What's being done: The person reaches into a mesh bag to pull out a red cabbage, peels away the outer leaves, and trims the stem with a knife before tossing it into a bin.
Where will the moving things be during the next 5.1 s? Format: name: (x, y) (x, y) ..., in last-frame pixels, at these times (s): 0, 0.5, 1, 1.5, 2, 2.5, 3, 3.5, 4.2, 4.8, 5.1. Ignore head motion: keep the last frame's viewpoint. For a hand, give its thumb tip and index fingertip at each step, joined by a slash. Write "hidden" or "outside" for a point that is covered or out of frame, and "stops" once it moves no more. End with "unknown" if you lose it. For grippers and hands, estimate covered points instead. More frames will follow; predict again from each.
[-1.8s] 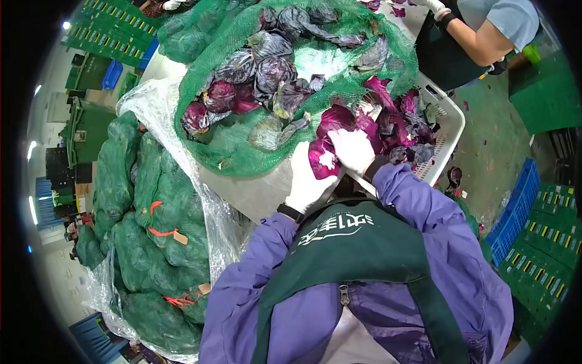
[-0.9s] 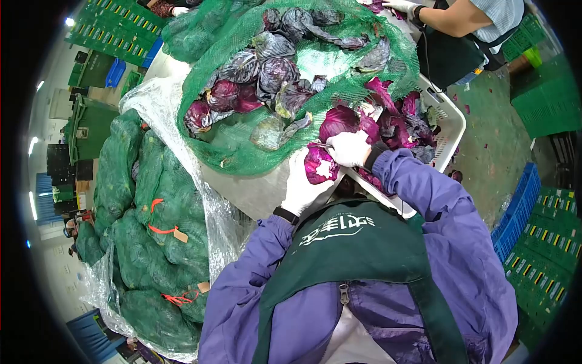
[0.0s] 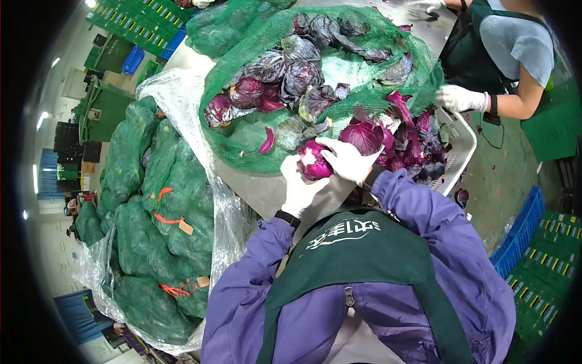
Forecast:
red cabbage: (315, 160) (321, 155) (319, 154) (319, 170) (330, 163) (337, 158) (326, 178) (316, 167) (328, 167) stops
knife: (327, 151) (318, 152) hidden hidden hidden (331, 127) (330, 141) (351, 130) (378, 118) (335, 145) (345, 143)
left hand: (326, 182)/(296, 155) (334, 164)/(303, 145) (333, 159)/(298, 144) (331, 187)/(294, 160) (334, 184)/(313, 149) (345, 180)/(324, 145) (338, 194)/(315, 158) (320, 173)/(298, 150) (332, 180)/(311, 150) (337, 180)/(316, 152) (337, 183)/(313, 154)
right hand: (323, 153)/(319, 139) (330, 161)/(335, 140) (324, 150)/(333, 139) (355, 139)/(360, 135) (335, 161)/(332, 140) (339, 143)/(343, 139) (339, 159)/(341, 147) (399, 109)/(403, 101) (372, 124)/(376, 116) (340, 163)/(348, 157) (352, 160)/(356, 158)

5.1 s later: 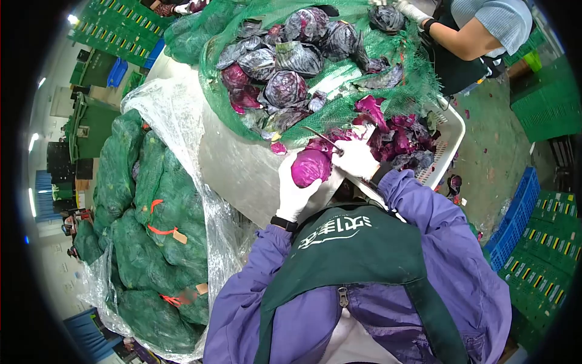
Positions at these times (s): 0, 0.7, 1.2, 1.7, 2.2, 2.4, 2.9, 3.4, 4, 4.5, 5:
red cabbage: (311, 168) (297, 176) (288, 181) (296, 181) (249, 167) (251, 166) (261, 158) (262, 147) (333, 20) outside hidden
red cabbage: (286, 89) (286, 89) (286, 89) (286, 89) (286, 89) (286, 89) (286, 89) (286, 89) (280, 75) (278, 78) (275, 108)
knife: (326, 140) (307, 160) (336, 145) (345, 113) (408, 99) (346, 127) (294, 157) (296, 140) (345, 58) (351, 28) (352, 75)
left hand: (320, 182)/(294, 155) (311, 189)/(281, 166) (283, 191)/(280, 167) (313, 209)/(284, 159) (226, 181)/(245, 158) (230, 182)/(252, 156) (261, 174)/(246, 146) (236, 155)/(261, 136) (299, 94)/(269, 79) (294, 90)/(262, 77) (289, 133)/(256, 103)
right hand: (333, 157)/(338, 154) (314, 181)/(316, 168) (332, 155)/(331, 137) (341, 136)/(345, 135) (383, 116)/(385, 106) (333, 148)/(330, 130) (289, 175)/(283, 157) (293, 162)/(293, 139) (350, 21)/(340, 30) (337, 28)/(340, 27) (394, 139)/(392, 126)

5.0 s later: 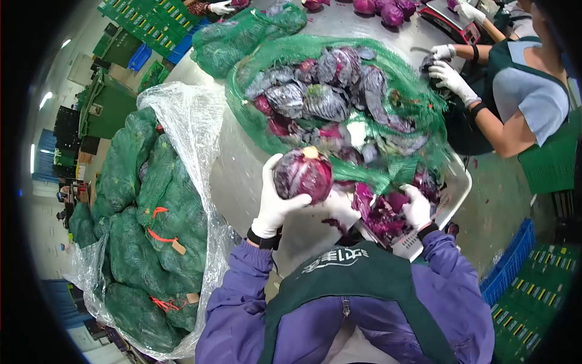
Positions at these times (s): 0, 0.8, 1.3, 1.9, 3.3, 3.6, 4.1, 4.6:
red cabbage: (304, 176) (343, 215) (334, 218) (317, 222) (320, 219) (330, 227) (333, 224) (337, 223)
knife: (377, 133) (358, 213) (354, 209) hidden hidden hidden (348, 203) (350, 207)
left hand: (311, 199)/(282, 156) (350, 234)/(332, 199) (333, 219)/(315, 206) (317, 231)/(298, 211) (328, 219)/(316, 199) (332, 233)/(319, 206) (333, 226)/(313, 210) (350, 228)/(327, 214)
right hand: (403, 200)/(404, 187) (359, 217)/(362, 217) (355, 214)/(351, 199) (410, 185)/(414, 174) (336, 203)/(339, 202) (386, 192)/(384, 188) (353, 221)/(356, 207) (353, 222)/(358, 211)

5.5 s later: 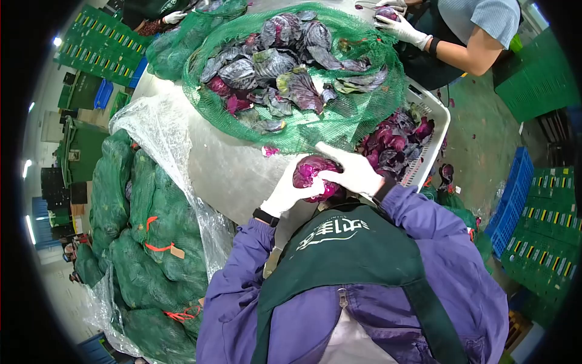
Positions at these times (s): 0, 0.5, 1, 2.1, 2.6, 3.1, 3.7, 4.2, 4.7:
red cabbage: (316, 177) (313, 178) (276, 195) (303, 171) (305, 165) (320, 177) (308, 165) (299, 163) (319, 127)
knife: hidden hidden hidden (330, 156) (313, 147) hidden hidden (347, 138) (353, 152)
left hand: (321, 190)/(312, 157) (326, 195)/(307, 158) (272, 194)/(261, 182) (281, 165)/(307, 158) (289, 163)/(311, 155) (292, 171)/(324, 169) (284, 160)/(317, 157) (281, 158)/(320, 160) (299, 141)/(301, 125)
right hand: (322, 175)/(321, 145) (311, 168)/(313, 159) (368, 148)/(374, 136) (331, 176)/(327, 161) (317, 156)/(319, 144) (364, 137)/(368, 130) (363, 128)/(363, 108) (349, 165)/(344, 162) (340, 119)/(328, 123)

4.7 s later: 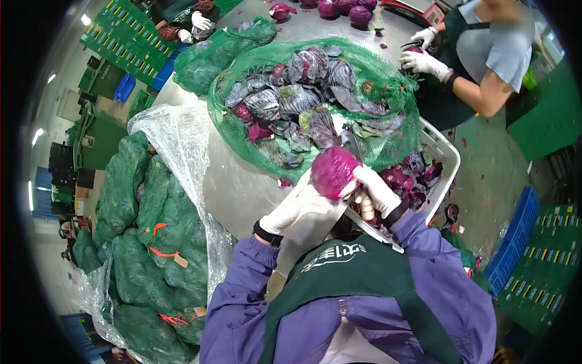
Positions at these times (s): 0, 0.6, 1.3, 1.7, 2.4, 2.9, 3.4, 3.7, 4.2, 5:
red cabbage: (336, 173) (346, 33) hidden hidden hidden hidden hidden hidden hidden hidden
red cabbage: (262, 105) (263, 99) (286, 162) (322, 189) (330, 184) (299, 205) (295, 188) (303, 172) (304, 170) (328, 202)
knife: (364, 198) (358, 59) (405, 162) (354, 193) (348, 188) (338, 183) (327, 177) (320, 173) (309, 158) (347, 157)
gray-purple cabbage leaf: hidden hidden hidden hidden hidden (274, 206) (238, 188) stops
left hand: (316, 186)/(319, 169) (267, 114)/(257, 91) (292, 175)/(272, 149) (334, 201)/(311, 173) (343, 197)/(316, 171) (282, 206)/(268, 190) (302, 213)/(274, 191) (313, 186)/(288, 157) (316, 181)/(290, 155) (332, 224)/(314, 187)
right hand: (355, 167)/(344, 169) (359, 29)/(354, 35) (395, 172)/(400, 162) (362, 211)/(360, 191) (352, 196)/(353, 192) (389, 184)/(388, 180) (352, 199)/(349, 183) (323, 186)/(319, 169) (315, 167)/(314, 155) (343, 168)/(347, 171)

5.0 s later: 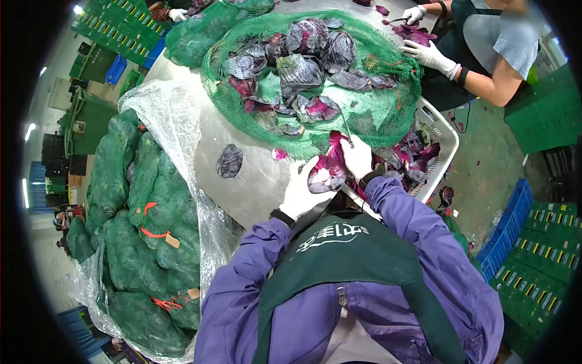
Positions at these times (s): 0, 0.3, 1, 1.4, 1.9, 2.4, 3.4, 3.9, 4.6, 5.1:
red cabbage: (326, 176) (324, 183) (326, 170) (309, 175) (325, 165) (320, 169) (319, 167) (314, 180) (313, 178) (301, 176)
knife: (346, 129) (343, 135) (335, 150) (333, 151) (330, 152) (326, 151) (320, 151) hidden hidden (310, 164)
left hand: (331, 198)/(312, 159) (325, 204)/(323, 163) (336, 188)/(315, 150) (321, 195)/(289, 162) (336, 173)/(313, 146) (330, 185)/(302, 156) (330, 185)/(308, 146) (324, 190)/(302, 162) (323, 186)/(304, 150) (305, 173)/(296, 158)
right hand: (342, 140)/(345, 143) (354, 134)/(360, 137) (339, 158)/(341, 157) (408, 136)/(420, 126) (334, 166)/(337, 151) (348, 158)/(354, 154) (334, 165)/(331, 147) (344, 153)/(343, 145) (338, 149)/(341, 148) (319, 186)/(315, 174)

